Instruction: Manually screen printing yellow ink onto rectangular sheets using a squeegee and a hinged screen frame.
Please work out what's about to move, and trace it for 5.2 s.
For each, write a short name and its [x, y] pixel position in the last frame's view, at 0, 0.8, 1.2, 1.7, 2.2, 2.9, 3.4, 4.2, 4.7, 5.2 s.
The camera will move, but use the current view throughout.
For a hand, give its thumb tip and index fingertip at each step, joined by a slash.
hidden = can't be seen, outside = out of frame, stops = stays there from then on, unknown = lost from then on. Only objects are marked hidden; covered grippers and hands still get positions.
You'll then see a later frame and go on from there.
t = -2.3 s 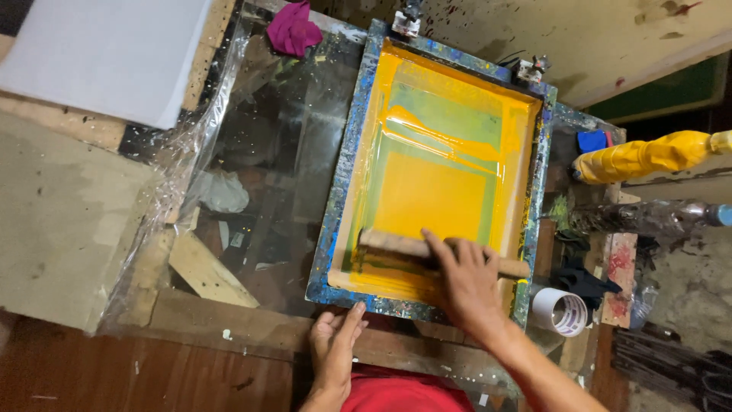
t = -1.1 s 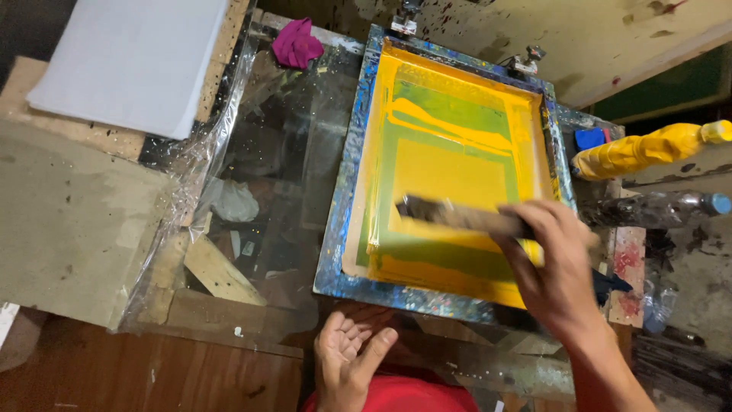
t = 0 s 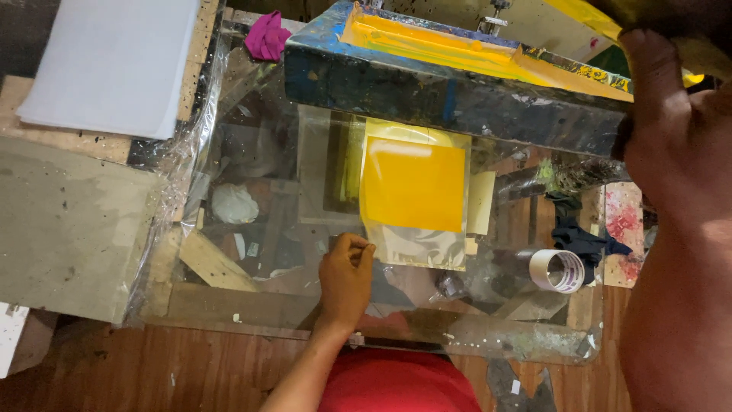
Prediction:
wooden squeegee: [652, 29] [607, 42] [535, 135] [450, 249] [432, 145] [429, 195] [423, 230] [424, 152] [426, 119] [423, 213]
hinged blue screen frame: [475, 74] [470, 89] [452, 118] [419, 149] stops
clear sheet with yellow print: [414, 195] [250, 200] [203, 225] stops
left hand: [371, 247]/[371, 245] [163, 268]/[151, 263] [183, 288]/[136, 276] [360, 302]/[339, 298] [359, 298]/[336, 302] [356, 294]/[330, 304] [344, 280]/[338, 277] [347, 279]/[339, 273] [346, 280]/[339, 274] [346, 280]/[338, 283]
right hand: [648, 25]/[650, 27] [622, 70]/[625, 84] [568, 143]/[586, 117] [447, 260]/[436, 222] [432, 159]/[419, 124] [438, 202]/[417, 170] [426, 242]/[411, 204] [419, 175]/[408, 133] [422, 146]/[409, 101] [429, 233]/[405, 194]

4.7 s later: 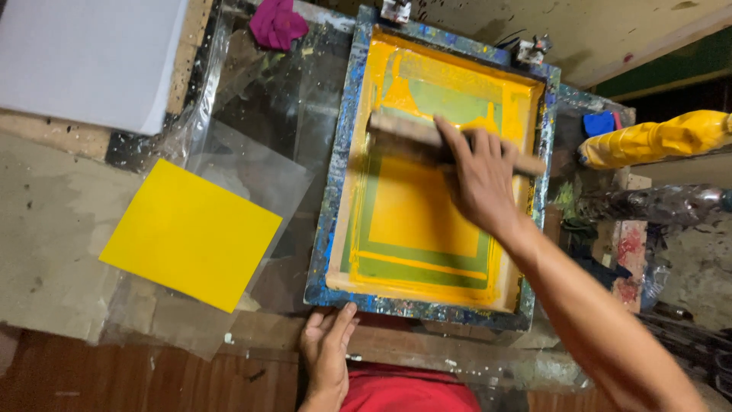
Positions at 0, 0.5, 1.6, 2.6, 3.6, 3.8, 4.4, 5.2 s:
wooden squeegee: [454, 143] [440, 245] [498, 241] outside outside outside [591, 246] [475, 62]
hinged blue screen frame: [437, 169] [437, 169] [452, 170] [515, 96] [508, 106] [504, 108] [478, 151] [442, 187]
clear sheet with yellow print: hidden hidden hidden [428, 212] [334, 232] [247, 239] [179, 259] [179, 259]
left hand: [350, 309]/[342, 300] [350, 308]/[341, 310] [370, 345]/[333, 347] [373, 281]/[367, 270] [227, 275]/[224, 267] [118, 277]/[100, 267] [339, 346]/[306, 289] [375, 328]/[332, 315]
right hand: [446, 172]/[438, 122] [443, 265]/[422, 223] [509, 252]/[499, 222] outside outside outside [625, 268]/[643, 243] [467, 75]/[468, 48]

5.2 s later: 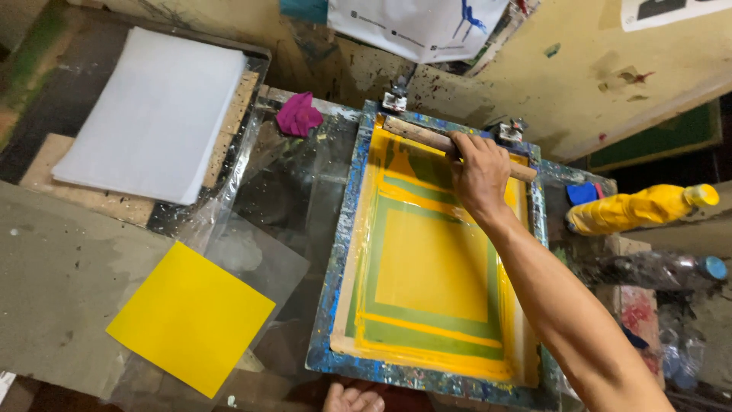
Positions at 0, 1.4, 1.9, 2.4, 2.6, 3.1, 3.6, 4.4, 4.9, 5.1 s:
wooden squeegee: [457, 149] [480, 149] [468, 176] [473, 151] [477, 169] [448, 323] [468, 367] [434, 280] [438, 307] [437, 232]
hinged blue screen frame: [440, 252] hidden hidden [428, 250] [429, 248] [432, 242] [428, 243] stops
right hand: [452, 158]/[450, 138] [476, 156]/[471, 142] [469, 185]/[462, 167] [466, 160]/[469, 143] [478, 179]/[476, 164] [451, 342]/[443, 310] [460, 374]/[452, 346] [432, 296]/[423, 261] [436, 318]/[428, 285] [428, 243]/[427, 213]

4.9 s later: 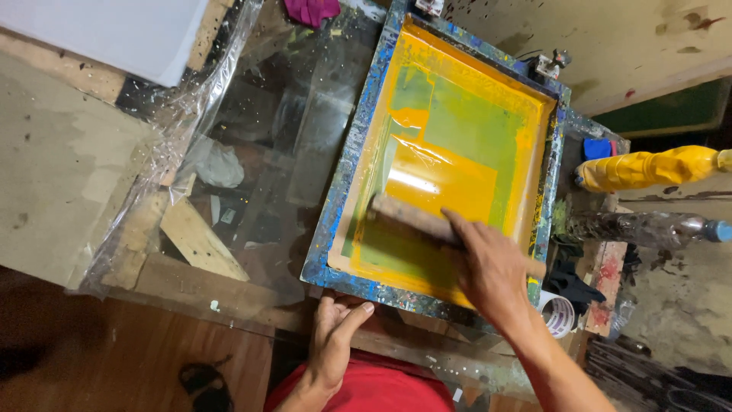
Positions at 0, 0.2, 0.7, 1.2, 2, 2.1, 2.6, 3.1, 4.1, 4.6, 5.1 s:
wooden squeegee: [454, 237] [464, 160] [460, 213] [437, 248] [477, 136] [461, 187] [447, 216] [476, 112] outside outside outside
hinged blue screen frame: [444, 166] [442, 171] [443, 166] [443, 166] [443, 166] [443, 166] [443, 166] [443, 166] [553, 115] [560, 106] [564, 110]
left hand: [368, 305]/[359, 301] [366, 304]/[355, 305] [356, 293]/[354, 300] [353, 290]/[349, 300] [349, 286]/[344, 301] [349, 286]/[344, 301] [349, 290]/[343, 302] [352, 290]/[351, 299] [370, 279]/[343, 247] [381, 263]/[377, 260] [379, 262]/[372, 258]
right hand: [449, 248]/[447, 213] [452, 171]/[458, 138] [455, 230]/[454, 193] [426, 262]/[422, 228] [460, 154]/[464, 108] [451, 211]/[447, 162] [440, 236]/[432, 194] [455, 133]/[461, 84] outside outside outside

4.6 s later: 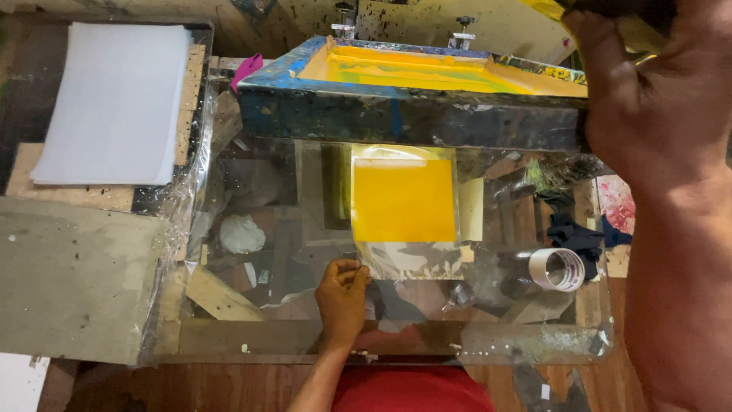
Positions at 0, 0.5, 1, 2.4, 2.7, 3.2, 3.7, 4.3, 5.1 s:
wooden squeegee: [640, 14] [628, 31] [602, 45] [521, 77] [486, 195] [423, 134] [412, 176] [421, 273] [411, 197]
hinged blue screen frame: [423, 92] [424, 93] [426, 101] [457, 125] [423, 154] [409, 172] [402, 168] stops
clear sheet with yellow print: [405, 206] [399, 203] [216, 272] [183, 273] [183, 273] [183, 273] [183, 273] hidden hidden
left hand: [365, 268]/[361, 266] [350, 265]/[345, 264] [115, 333]/[102, 337] outside [346, 324]/[339, 288] [349, 314]/[336, 329] [344, 313]/[333, 327] [345, 311]/[332, 323] [340, 302]/[336, 315]
right hand: [579, 9]/outside [573, 13]/outside [569, 35]/[599, 10] [555, 124]/[528, 115] [511, 207]/[511, 182] [426, 149]/[409, 121] [407, 183]/[396, 164] [420, 279]/[402, 254] [408, 205]/[391, 178]

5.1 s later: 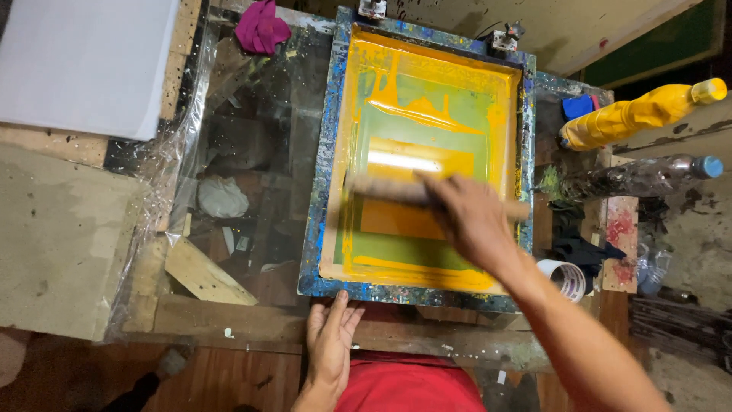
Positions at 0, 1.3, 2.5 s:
wooden squeegee: [437, 198] [432, 174] [444, 134]
left hand: [341, 298]/[334, 311] [337, 295]/[334, 303] [339, 312]/[329, 327]
right hand: [431, 206]/[418, 174] [434, 197]/[415, 155] [442, 150]/[440, 122]

